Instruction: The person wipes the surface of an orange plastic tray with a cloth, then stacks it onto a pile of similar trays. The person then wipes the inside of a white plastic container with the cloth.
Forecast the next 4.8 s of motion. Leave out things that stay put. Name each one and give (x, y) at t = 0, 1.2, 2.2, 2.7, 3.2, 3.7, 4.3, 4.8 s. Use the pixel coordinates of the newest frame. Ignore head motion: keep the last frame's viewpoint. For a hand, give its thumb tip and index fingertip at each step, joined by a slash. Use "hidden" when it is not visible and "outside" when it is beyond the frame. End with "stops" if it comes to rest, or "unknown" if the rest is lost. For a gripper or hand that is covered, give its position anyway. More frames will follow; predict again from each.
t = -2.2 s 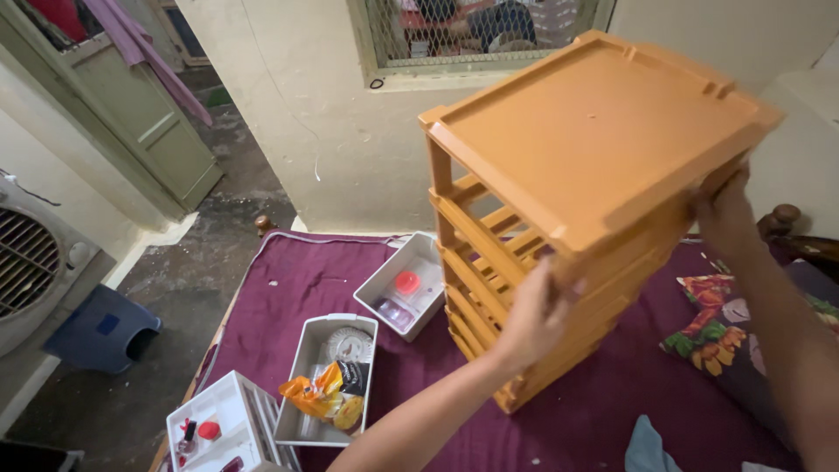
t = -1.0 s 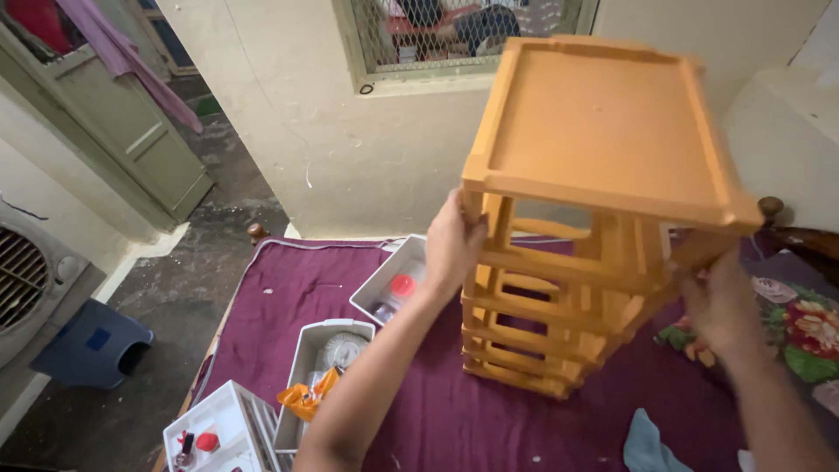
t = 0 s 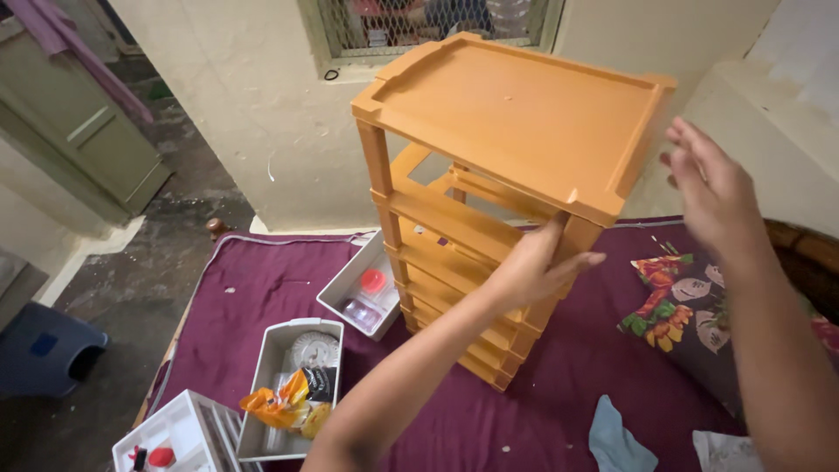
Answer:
orange plastic drawer rack: (492, 223) (502, 238) (515, 257) (521, 257) (517, 258) (500, 259) (492, 241) (500, 252)
left hand: (602, 257)/(586, 211) (634, 273)/(635, 216) (424, 242)/(414, 223) (417, 202)/(410, 183) (416, 204)/(424, 187) (413, 211)/(416, 190) (417, 219)/(422, 200) (421, 236)/(425, 208)
right hand: (670, 154)/(674, 131) (652, 233)/(640, 199) (616, 296)/(639, 267) (613, 294)/(628, 277) (391, 207)/(373, 169) (415, 203)/(387, 158) (414, 212)/(380, 172) (395, 213)/(361, 176)

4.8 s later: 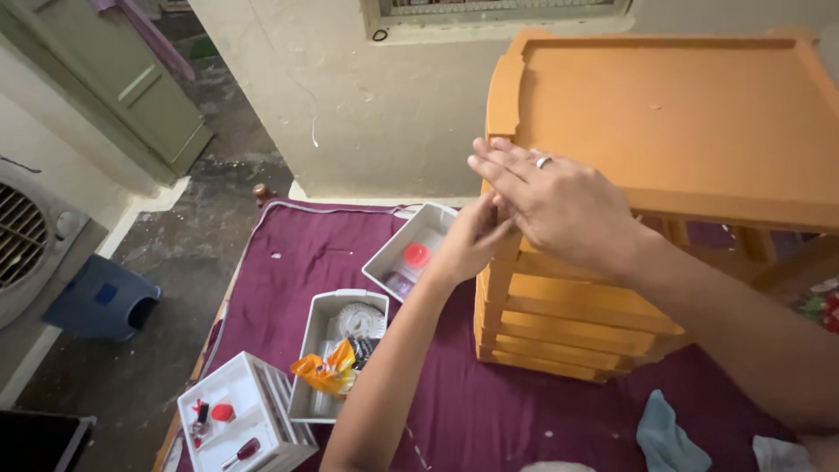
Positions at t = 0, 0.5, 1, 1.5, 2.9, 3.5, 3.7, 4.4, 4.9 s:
orange plastic drawer rack: (616, 243) (614, 243) (605, 222) (620, 237) (608, 237) (590, 250) (593, 239) (605, 231) (622, 232)
left hand: (515, 218)/(521, 188) (515, 230)/(517, 218) (518, 201)/(505, 163) (565, 148)/(541, 117) (511, 129)/(483, 94) (522, 62)/(504, 35) (517, 52)/(508, 39) (485, 82)/(469, 82) (508, 271)/(490, 242)
right hand: (509, 194)/(478, 152) (492, 201)/(478, 154) (518, 163)/(518, 140) (605, 168)/(610, 136) (813, 152)/(833, 137) (765, 71)/(789, 56) (734, 64)/(758, 40) outside (647, 317)/(644, 291)

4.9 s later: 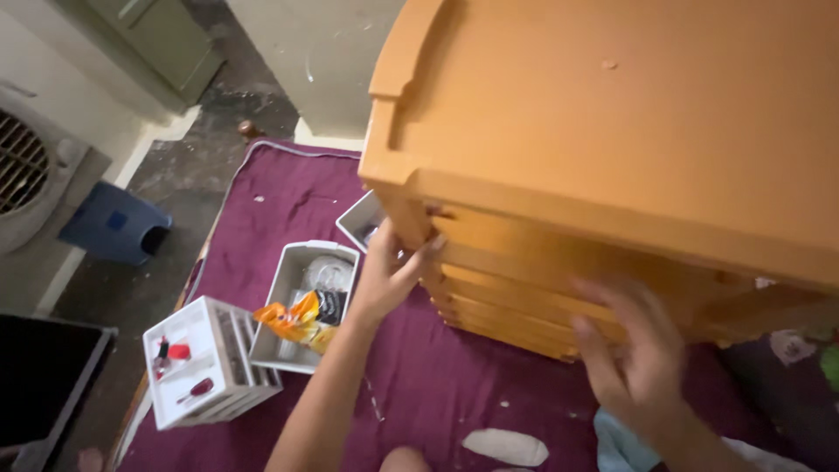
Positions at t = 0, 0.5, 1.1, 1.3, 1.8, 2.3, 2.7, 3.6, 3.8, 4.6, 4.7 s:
orange plastic drawer rack: (577, 210) (505, 191) (515, 267) (528, 255) (531, 260) (550, 255) (566, 256) (558, 286) (545, 285) (542, 275) (554, 270)
left hand: (439, 245)/(427, 208) (434, 248)/(439, 224) (443, 276)/(445, 246) (451, 282)/(452, 259) (440, 290)/(430, 270) (607, 354)/(606, 312) (627, 368)/(619, 332) (633, 357)/(627, 339) (495, 335)/(480, 314) (453, 302)/(456, 283) (457, 304)/(454, 278)
right hand: (586, 316)/(591, 284) (411, 215)/(418, 189) (435, 277)/(448, 248) (447, 254)/(453, 239) (456, 280)/(463, 256) (655, 328)/(665, 303) (683, 337)/(698, 307) (708, 381)/(729, 346) (605, 392)/(618, 369) (460, 311)/(467, 294) (499, 329)/(514, 309)

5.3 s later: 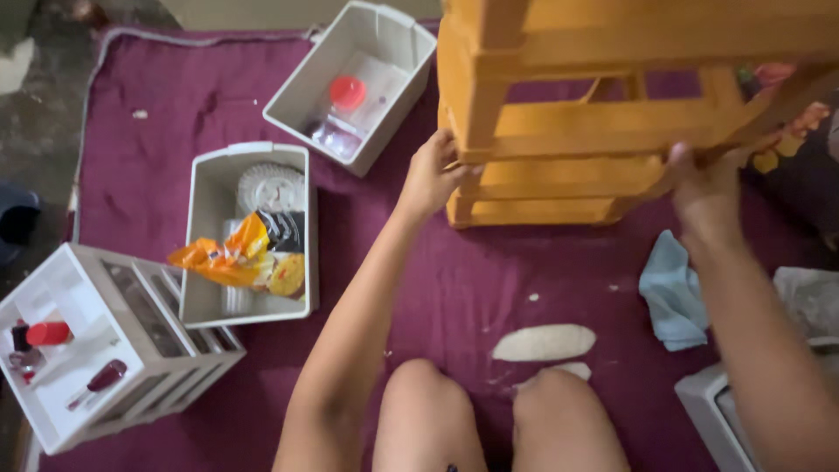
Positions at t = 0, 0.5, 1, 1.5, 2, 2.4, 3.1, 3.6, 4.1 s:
orange plastic drawer rack: (596, 92) (566, 102) (545, 91) (557, 94) (599, 86) (590, 61) (571, 78) (562, 107) (560, 104)
left hand: (477, 167)/(462, 130) (484, 198)/(473, 165) (477, 210)/(478, 201) (475, 211)/(477, 204) (511, 195)/(497, 173) (487, 186)/(474, 169) (448, 167)/(435, 145) (449, 175)/(437, 149) (445, 167)/(434, 137)
right hand: (681, 145)/(725, 124) (583, 208)/(595, 196) (494, 209)/(495, 202) (512, 217)/(518, 202) (646, 182)/(671, 152) (627, 190)/(638, 184) (586, 210)/(605, 208) (584, 218)/(601, 212) (582, 222)/(595, 221)

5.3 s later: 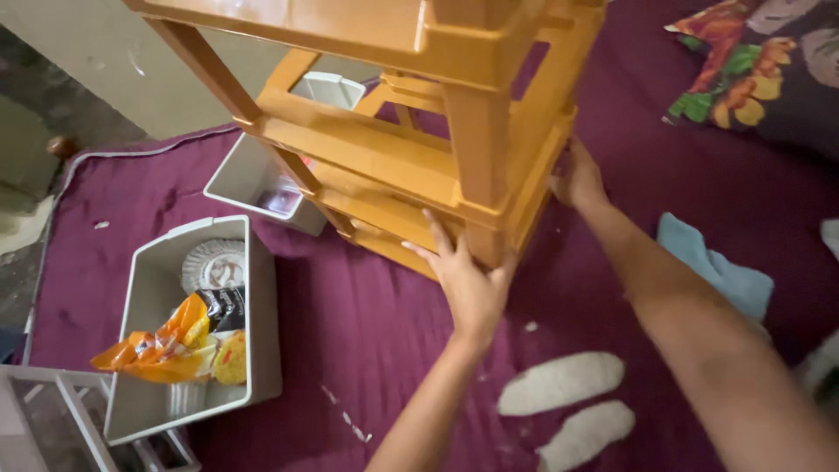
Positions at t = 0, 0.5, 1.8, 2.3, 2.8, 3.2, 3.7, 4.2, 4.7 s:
orange plastic drawer rack: (419, 118) (442, 125) (432, 105) (364, 98) (366, 94) (405, 91) (411, 142) (423, 181) (410, 142)
left hand: (516, 244)/(471, 205) (473, 284)/(461, 263) (348, 228)/(335, 225) (366, 228)/(296, 245) (345, 238)/(326, 232) (337, 204)/(349, 208) (310, 278)/(315, 255) (326, 295)/(312, 265) (343, 290)/(297, 272)
right hand: (545, 172)/(559, 142) (564, 184)/(578, 167) (519, 267)/(530, 260) (467, 302)/(465, 295) (504, 132)/(513, 106) (544, 187)/(569, 165) (558, 188)/(588, 164) (559, 203)/(585, 173) (550, 217)/(575, 189)

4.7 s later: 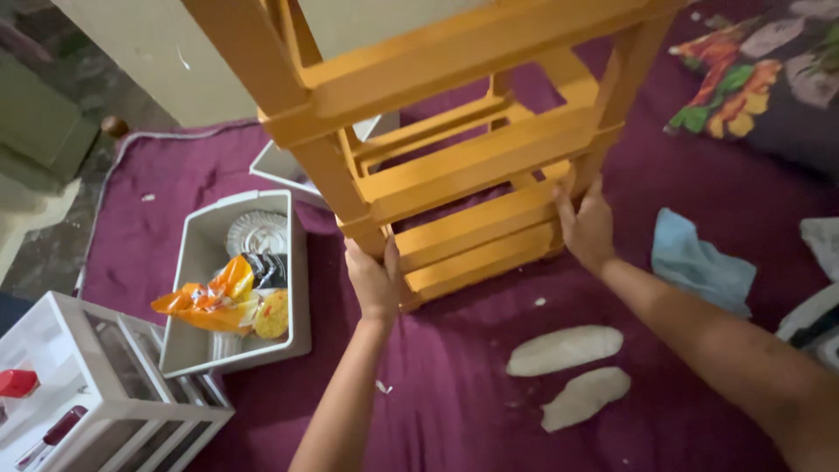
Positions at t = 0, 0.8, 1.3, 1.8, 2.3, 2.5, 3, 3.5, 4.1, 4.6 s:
orange plastic drawer rack: (452, 125) (452, 71) (425, 33) (454, 2) outside outside outside outside outside (575, 42)
left hand: (392, 239)/(358, 223) (380, 197)/(331, 199) (465, 208)/(410, 218) (421, 166)/(404, 161) (473, 217)/(442, 178) (441, 199)/(424, 161) (398, 178)/(386, 151) (408, 182)/(387, 153) (450, 160)/(436, 128) (488, 158)/(471, 130)
right hand: (559, 189)/(580, 169) (566, 209)/(566, 193) (551, 167)/(547, 174) (525, 197)/(518, 198) (556, 161)/(548, 165) (538, 176)/(532, 178) (564, 161)/(587, 161) (557, 124)/(567, 102) (615, 90)/(635, 63) (664, 102)/(680, 78)

